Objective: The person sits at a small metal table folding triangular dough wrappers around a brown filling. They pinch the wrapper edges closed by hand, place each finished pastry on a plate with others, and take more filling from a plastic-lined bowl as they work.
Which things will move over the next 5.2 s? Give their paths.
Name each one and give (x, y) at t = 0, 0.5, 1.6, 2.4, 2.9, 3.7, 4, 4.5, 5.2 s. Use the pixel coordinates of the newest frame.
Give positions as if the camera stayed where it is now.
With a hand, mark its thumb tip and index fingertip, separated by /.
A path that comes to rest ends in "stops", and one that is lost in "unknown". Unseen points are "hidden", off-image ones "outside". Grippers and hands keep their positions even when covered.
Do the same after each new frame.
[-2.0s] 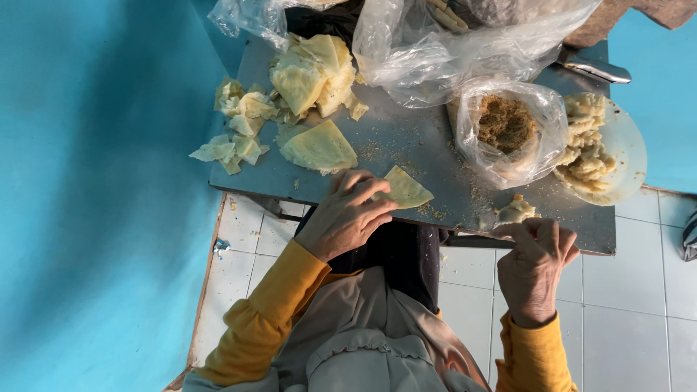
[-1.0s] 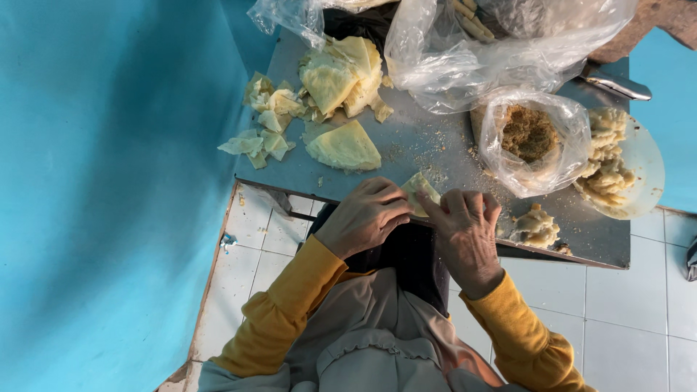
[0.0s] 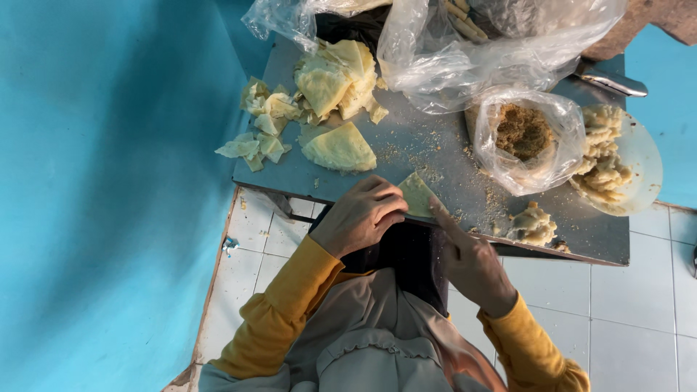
left hand: (401, 219)/(400, 210) (403, 199)/(395, 190) (400, 196)/(393, 191) (403, 213)/(415, 200) (402, 216)/(413, 202) (405, 210)/(413, 199) (407, 196)/(410, 186) (404, 195)/(406, 190) (401, 192)/(405, 183)
right hand: (445, 240)/(433, 196) (523, 132)/(526, 111) (442, 208)/(439, 192) (447, 202)/(450, 164) (448, 204)/(454, 167) (422, 219)/(428, 171) (418, 197)/(416, 141) (425, 196)/(428, 140) (428, 190)/(434, 142)

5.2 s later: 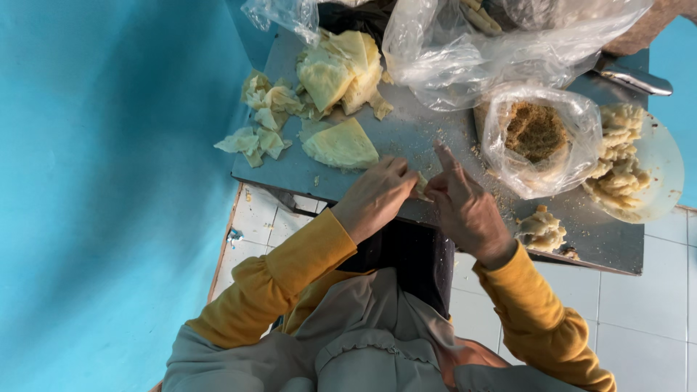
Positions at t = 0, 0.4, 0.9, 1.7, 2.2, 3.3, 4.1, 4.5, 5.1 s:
triangular dough wrapper: hidden hidden hidden hidden (344, 134) (410, 186) (416, 197) (420, 196) (419, 191)
left hand: (406, 189)/(410, 180) (406, 198)/(407, 184) (407, 213)/(400, 190) (322, 141)/(329, 115) (332, 150)/(326, 121) (397, 204)/(395, 182) (394, 221)/(399, 205) (399, 218)/(404, 205) (405, 213)/(408, 202)
right hand: (433, 189)/(441, 139) (431, 193)/(430, 152) (430, 200)/(431, 160) (489, 93)/(515, 33) (363, 146)/(364, 86) (418, 202)/(425, 179) (527, 270)/(520, 225) (485, 225)/(460, 206) (443, 197)/(434, 174)

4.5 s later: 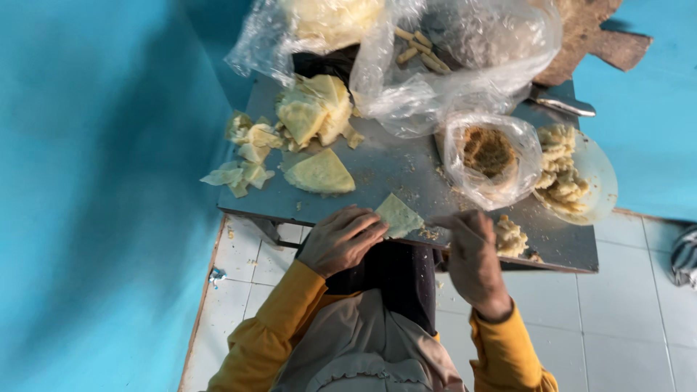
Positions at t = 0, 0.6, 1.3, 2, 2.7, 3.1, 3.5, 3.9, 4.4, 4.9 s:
left hand: (380, 239)/(384, 226) (385, 234)/(387, 222) (385, 234)/(386, 222) (383, 230)/(380, 222) (382, 229)/(377, 225) (382, 230)/(379, 225) (389, 233)/(390, 217) (390, 233)/(392, 222) (389, 227)/(391, 213) (389, 206)/(385, 202)
right hand: (460, 239)/(434, 222) (419, 216)/(409, 195) (407, 229)/(402, 177) (470, 142)/(474, 126) (393, 215)/(398, 203) (424, 214)/(425, 201) (423, 213)/(420, 189) (414, 225)/(414, 192) (404, 216)/(397, 179) (409, 204)/(404, 164)

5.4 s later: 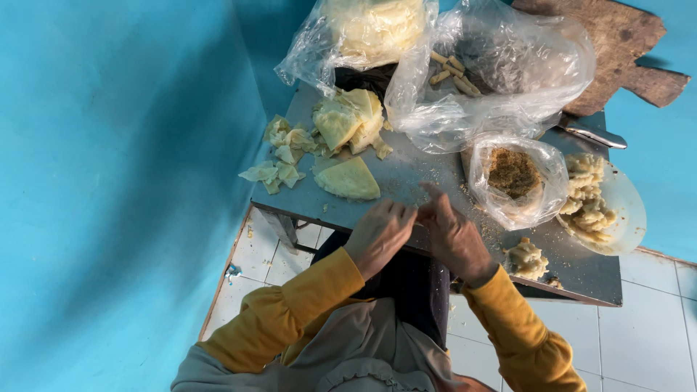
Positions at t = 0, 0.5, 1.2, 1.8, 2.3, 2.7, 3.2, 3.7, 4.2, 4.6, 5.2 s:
triangular dough wrapper: (417, 217) (432, 161) (456, 70) stops
triangular dough wrapper: hidden hidden hidden (350, 169) (400, 220) (416, 229) stops
left hand: (404, 227)/(405, 217) (408, 220)/(415, 188) (326, 173)/(334, 154) (334, 172)/(333, 156) (397, 232)/(396, 201) (399, 252)/(398, 242) stops
right hand: (425, 220)/(425, 182) (430, 230)/(427, 191) (441, 135)/(442, 89) (367, 170)/(375, 140) (424, 223)/(419, 211) (544, 280)/(530, 257) (526, 309)/(510, 270) (425, 243)/(409, 212) (435, 235)/(416, 209) (416, 248)/(407, 208) (465, 244)/(443, 236)

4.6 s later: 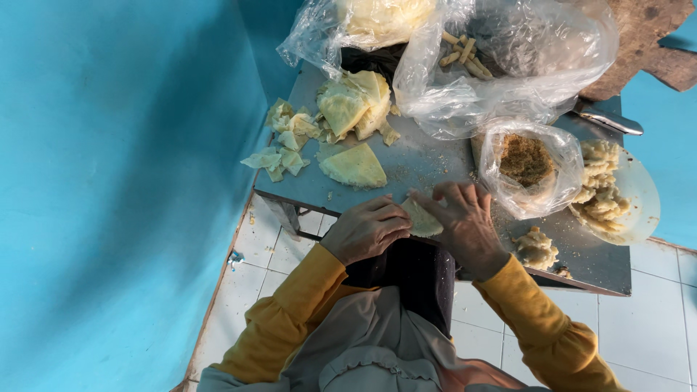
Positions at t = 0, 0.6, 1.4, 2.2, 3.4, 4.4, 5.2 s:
triangular dough wrapper: (421, 218) (420, 216) (421, 217) (421, 216) (422, 216) (417, 203) (416, 207)
left hand: (408, 236)/(409, 227) (405, 237)/(405, 229) (402, 233)/(398, 226) (402, 234)/(406, 226) (410, 238)/(410, 224) (409, 223)/(412, 214) (410, 209)/(410, 199)
right hand: (421, 236)/(413, 196) (471, 232)/(449, 224) (481, 182)/(496, 154) (447, 217)/(450, 190) (449, 225)/(448, 178) (425, 223)/(427, 182) (430, 205)/(433, 159)

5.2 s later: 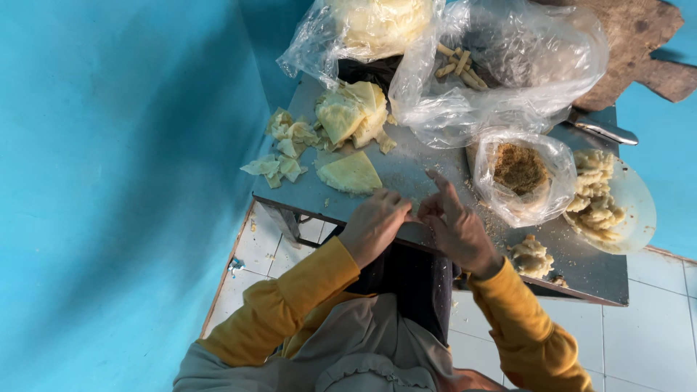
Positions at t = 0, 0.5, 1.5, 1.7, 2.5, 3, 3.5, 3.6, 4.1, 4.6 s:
triangular dough wrapper: hidden hidden (348, 167) (343, 168) (431, 153) (428, 202) (503, 213) (504, 195) (419, 218) (417, 224)
triangular dough wrapper: hidden hidden hidden hidden hidden (423, 200) (369, 173) (363, 164) (355, 170) (355, 170)
left hand: (408, 217)/(408, 207) (415, 236)/(407, 200) (325, 167)/(329, 151) (323, 169)/(327, 151) (358, 171)/(360, 156) (424, 210)/(421, 205) (360, 166)/(355, 160) (353, 159)/(343, 146) (404, 248)/(403, 233) (396, 249)/(399, 233)
right hand: (428, 213)/(430, 168) (426, 232)/(423, 194) (355, 176)/(362, 128) (354, 183)/(361, 130) (443, 163)/(460, 140) (424, 224)/(460, 194) (516, 217)/(550, 193) (494, 205)/(528, 183) (532, 278)/(531, 255) (527, 309)/(511, 277)

